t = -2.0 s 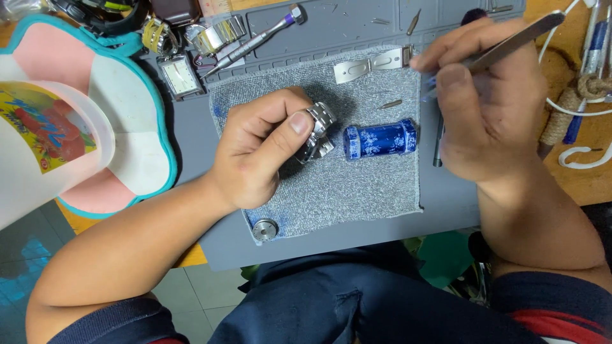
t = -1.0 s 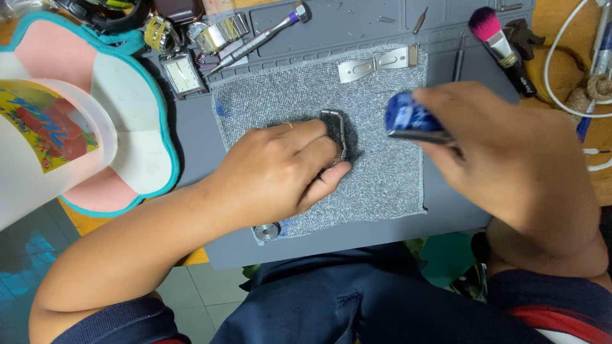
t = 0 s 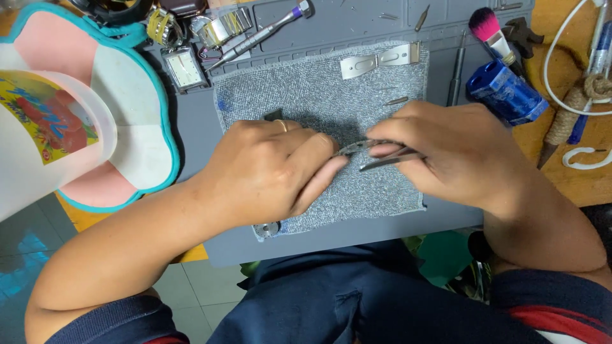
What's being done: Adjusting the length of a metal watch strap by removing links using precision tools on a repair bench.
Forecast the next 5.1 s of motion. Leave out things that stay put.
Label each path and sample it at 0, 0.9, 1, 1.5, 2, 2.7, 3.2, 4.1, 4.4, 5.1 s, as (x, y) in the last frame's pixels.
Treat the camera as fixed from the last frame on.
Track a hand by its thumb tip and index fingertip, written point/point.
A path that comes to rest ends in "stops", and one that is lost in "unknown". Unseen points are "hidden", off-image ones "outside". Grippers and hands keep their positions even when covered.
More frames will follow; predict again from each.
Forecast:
metal tweezers: (394, 159) (313, 88) (327, 91) (376, 153) (416, 133) (454, 82) (466, 153) (404, 113) (400, 102) (395, 167)
steel watch strap half: (358, 146) (274, 95) (276, 96) (274, 88) stops
steel watch strap half: hidden hidden hidden (275, 176) (346, 148) (369, 127) (372, 119) (371, 147) (377, 145) (372, 144)
black-dial watch case: hidden hidden hidden (232, 129) (302, 140) (319, 135) (313, 134) hidden hidden (338, 141)
small metal pin punch: (397, 100) (397, 100) (397, 100) (397, 100) (397, 100) (397, 100) (397, 100) (397, 100) (383, 111) (349, 140)
left hand: (344, 161)/(311, 164) (245, 94)/(221, 109) (244, 94)/(214, 106) (276, 118)/(256, 142) (286, 98)/(315, 114) (322, 119)/(349, 109) (328, 135)/(333, 117) (341, 158)/(346, 142) (346, 152)/(347, 137) (345, 149)/(343, 134)
right hand: (399, 147)/(373, 136) (309, 97)/(309, 84) (329, 97)/(323, 86) (336, 199)/(382, 177) (357, 167)/(389, 158) (397, 128)/(425, 124) (390, 132)/(439, 157) (407, 121)/(424, 130) (416, 105)/(411, 104) (360, 153)/(402, 171)

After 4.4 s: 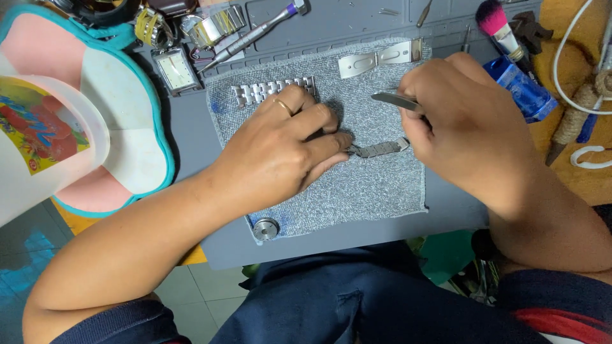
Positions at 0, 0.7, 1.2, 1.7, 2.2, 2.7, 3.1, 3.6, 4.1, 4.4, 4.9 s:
metal tweezers: (404, 102) (398, 172) (392, 172) (391, 170) (397, 165) (403, 161) (395, 177) (389, 177) (391, 177) (389, 180) (409, 152)
steel watch strap half: (380, 149) (374, 148) (372, 148) (366, 149) (360, 150) (354, 150) hidden hidden hidden hidden (361, 149)
small metal pin punch: (385, 112) (350, 144) (347, 144) (346, 145) (351, 145) (361, 138) (349, 152) stops
left hand: (347, 156)/(349, 140) (346, 153)/(345, 137) (347, 152)/(344, 139) (347, 155)/(341, 139) (339, 157)/(335, 137) (344, 154)/(326, 151) (342, 155)/(330, 146) (340, 155)/(330, 145) (338, 155)/(330, 143) (341, 155)/(335, 143) (349, 157)/(345, 149)
right hand: (420, 105)/(415, 105) (362, 157)/(405, 177) (361, 156)/(387, 170) (361, 154)/(387, 168) (367, 152)/(395, 170) (372, 147)/(404, 171) (364, 165)/(390, 172) (362, 162)/(386, 170) (361, 162)/(386, 170) (358, 165)/(384, 175) (371, 154)/(409, 155)

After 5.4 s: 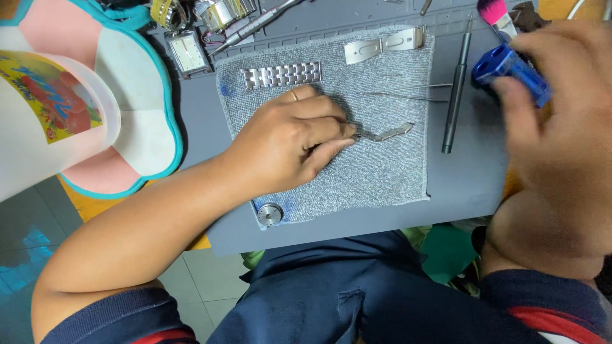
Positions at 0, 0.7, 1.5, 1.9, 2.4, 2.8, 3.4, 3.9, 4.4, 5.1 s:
blue hexagonal container: (512, 76) (403, 150) (387, 152) (409, 157) (403, 146) (400, 154) (389, 156) (388, 152) (401, 159) (388, 155)
steel watch strap half: (386, 134) hidden hidden (369, 139) hidden hidden hidden hidden (394, 130) (386, 133)
left hand: (354, 145)/(353, 138) (355, 148)/(352, 141) (352, 148)/(353, 141) (350, 146)/(344, 141) (353, 146)/(351, 137) (353, 145)/(345, 142) (352, 147)/(341, 145) stops
right hand: (492, 90)/(509, 48) (412, 169)/(415, 123) (399, 173)/(410, 132) (408, 175)/(424, 132) (406, 168)/(420, 124) (404, 173)/(416, 132) (396, 175)/(410, 132) (393, 172)/(418, 138) (392, 176)/(421, 145) (392, 176)/(409, 136)

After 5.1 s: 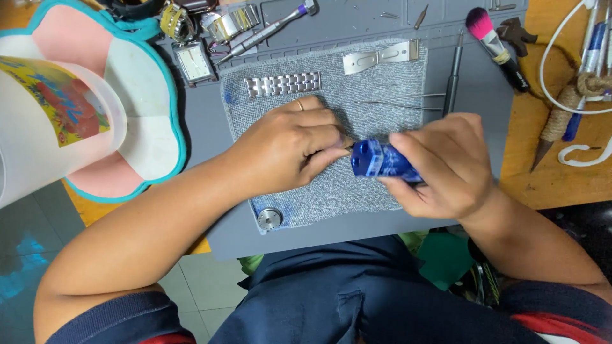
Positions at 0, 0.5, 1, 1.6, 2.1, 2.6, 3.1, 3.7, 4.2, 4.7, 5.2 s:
blue hexagonal container: (387, 161) (394, 171) (410, 188) (403, 169) (411, 184) (396, 171) (421, 180) (489, 88) (498, 81) stops
steel watch strap half: (385, 139) (380, 141) (381, 141) (383, 140) (381, 141) (381, 138) (382, 141) (379, 142) (378, 137) (378, 132) (377, 127)
small metal pin punch: hidden (351, 144) (351, 143) (353, 143) (351, 143) (349, 141) (352, 142) (343, 141) (338, 142) (339, 140) (381, 76)
left hand: (350, 156)/(342, 151) (349, 155)/(340, 151) (349, 156)/(345, 147) (350, 155)/(340, 150) (350, 154)/(339, 150) (348, 154)/(340, 147) (349, 156)/(344, 147) (340, 149)/(340, 139) (344, 147)/(340, 141) (344, 144)/(339, 139) (345, 142)/(342, 135)
right hand: (390, 181)/(407, 142) (396, 191)/(413, 152) (392, 192)/(406, 148) (395, 181)/(416, 149) (407, 184)/(426, 152) (379, 176)/(406, 137) (397, 184)/(419, 152) (471, 103)/(519, 65) (351, 158)/(347, 136) (345, 148)/(351, 140) (392, 75)/(387, 72)

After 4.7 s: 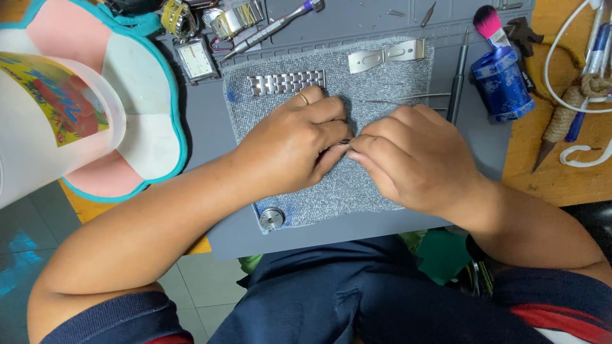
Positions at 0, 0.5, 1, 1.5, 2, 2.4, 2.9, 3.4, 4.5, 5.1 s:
metal tweezers: (411, 97) (411, 97) (411, 97) (480, 67) (486, 74) (491, 90) (470, 122) (467, 124) (484, 53) (500, 50)
steel watch strap half: (385, 134) (384, 129) (362, 120) (348, 121) (367, 111) (361, 97) (367, 109) (367, 106) (358, 100) (359, 107)
black-dial watch case: (336, 142) (336, 142) (319, 123) (326, 147) (365, 140) (364, 130) (357, 135) (356, 135) (347, 127) (337, 128)
small metal pin punch: (348, 142) (392, 78) (385, 79) stops
left hand: (351, 145)/(345, 141) (352, 144)/(349, 137) (353, 132)/(348, 139) (336, 125)/(343, 139) (361, 139)/(366, 132) (364, 133)/(352, 138) (367, 143)/(365, 138) (367, 141)/(363, 137) (361, 131)/(350, 131) (358, 129)/(343, 137)
right hand: (352, 150)/(357, 142) (401, 77)/(396, 73) (401, 96)/(400, 80) (464, 82)/(476, 65) (479, 92)/(488, 57) (434, 121)/(453, 90) (428, 137)/(452, 112) (419, 137)/(436, 117) (431, 63)/(446, 51) (452, 64)/(465, 46)

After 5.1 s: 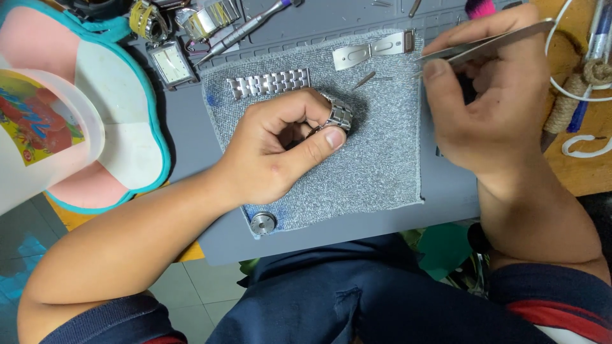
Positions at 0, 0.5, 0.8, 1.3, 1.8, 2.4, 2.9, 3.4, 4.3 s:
metal tweezers: (486, 44) (369, 117) (390, 97) (423, 129) (392, 172) (417, 151) (434, 147) (327, 119) (316, 133)
steel watch strap half: (338, 111) (344, 141) (344, 142) (343, 130) (354, 149) (359, 140) (331, 126) (266, 101) (272, 104)
black-dial watch case: (322, 130) (314, 157) (317, 162) (324, 158) (315, 152) (304, 144) (304, 154) stops
left hand: (337, 135)/(323, 143) (344, 160)/(327, 162) (342, 167)/(327, 168) (345, 167)/(332, 163) (344, 172)/(348, 169) (334, 150)/(325, 149) (286, 140)/(275, 150) (228, 111)/(206, 126) (229, 112)/(223, 119)
right hand: (436, 60)/(449, 40) (392, 96)/(357, 80) (408, 71)/(391, 60) (386, 100)/(386, 75) (366, 156)/(353, 135) (372, 156)/(374, 133) (375, 132)/(372, 123) (303, 115)/(296, 92) (308, 111)/(299, 94)

